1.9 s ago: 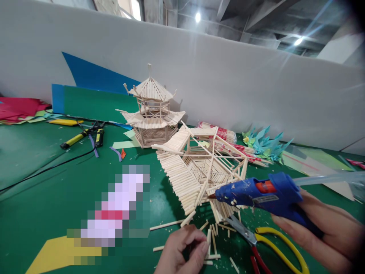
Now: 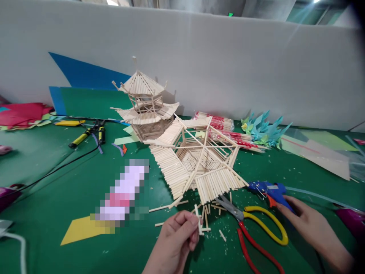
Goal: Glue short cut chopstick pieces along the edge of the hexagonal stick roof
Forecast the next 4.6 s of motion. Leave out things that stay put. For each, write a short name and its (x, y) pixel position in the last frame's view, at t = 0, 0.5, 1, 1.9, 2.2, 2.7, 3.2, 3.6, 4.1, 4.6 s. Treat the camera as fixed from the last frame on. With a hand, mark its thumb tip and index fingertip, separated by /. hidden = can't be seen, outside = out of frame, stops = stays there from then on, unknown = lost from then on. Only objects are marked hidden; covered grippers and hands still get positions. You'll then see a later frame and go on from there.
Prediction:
short cut chopstick piece: (198, 219) (200, 216) (196, 198) (196, 192) stops
left hand: (200, 218)/(196, 230) (200, 215)/(197, 226) (196, 202)/(194, 209) (197, 193)/(194, 198) stops
right hand: (279, 203)/(281, 199) (202, 235)/(204, 241) (201, 214)/(200, 223) (206, 216)/(214, 234) (207, 216)/(215, 232) (208, 216)/(216, 232) (207, 213)/(214, 228) (206, 210)/(212, 224) (206, 207)/(208, 219) (206, 207)/(209, 219)

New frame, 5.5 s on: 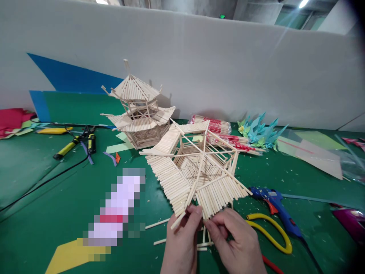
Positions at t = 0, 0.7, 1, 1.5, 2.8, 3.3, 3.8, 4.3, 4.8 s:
left hand: (202, 208)/(198, 209) (202, 205)/(198, 207) (200, 205)/(198, 208) (199, 205)/(195, 207) (200, 202)/(197, 197) (202, 200)/(199, 196) (200, 201)/(197, 197) (208, 212)/(206, 216) (209, 208)/(206, 218)
right hand: (209, 223)/(213, 235) (210, 222)/(214, 233) (210, 221)/(214, 233) (209, 220)/(215, 233) (211, 221)/(214, 233) (211, 221)/(215, 233) (210, 221)/(215, 233) (220, 225)/(215, 236) (220, 220)/(215, 232)

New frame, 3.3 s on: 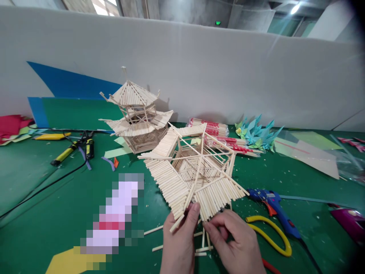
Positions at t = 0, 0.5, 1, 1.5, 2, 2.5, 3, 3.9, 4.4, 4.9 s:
left hand: (199, 203)/(197, 200) (198, 205)/(195, 201) (206, 215)/(204, 220) (207, 211)/(204, 221) (200, 205)/(199, 212) (201, 204)/(197, 210) (202, 202)/(199, 203) (200, 207)/(197, 209) (191, 259)/(195, 263) (170, 226)/(177, 225)
right hand: (209, 225)/(213, 237) (209, 225)/(213, 236) (218, 229)/(214, 240) (218, 223)/(214, 236) (245, 194)/(244, 179) (237, 189)/(232, 180) (238, 189)/(231, 180) (238, 190)/(231, 180) (251, 224)/(250, 215) (229, 255)/(225, 248)

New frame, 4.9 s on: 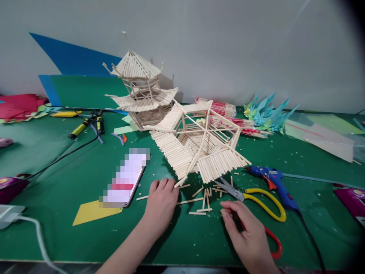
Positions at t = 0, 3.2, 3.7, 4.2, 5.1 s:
long wooden chopstick: (184, 202) (199, 195) (201, 201) (204, 204) (208, 204)
left hand: (173, 190)/(180, 190) (201, 181)/(199, 191) (200, 178)/(198, 186) (202, 178)/(200, 185) (203, 177)/(199, 181)

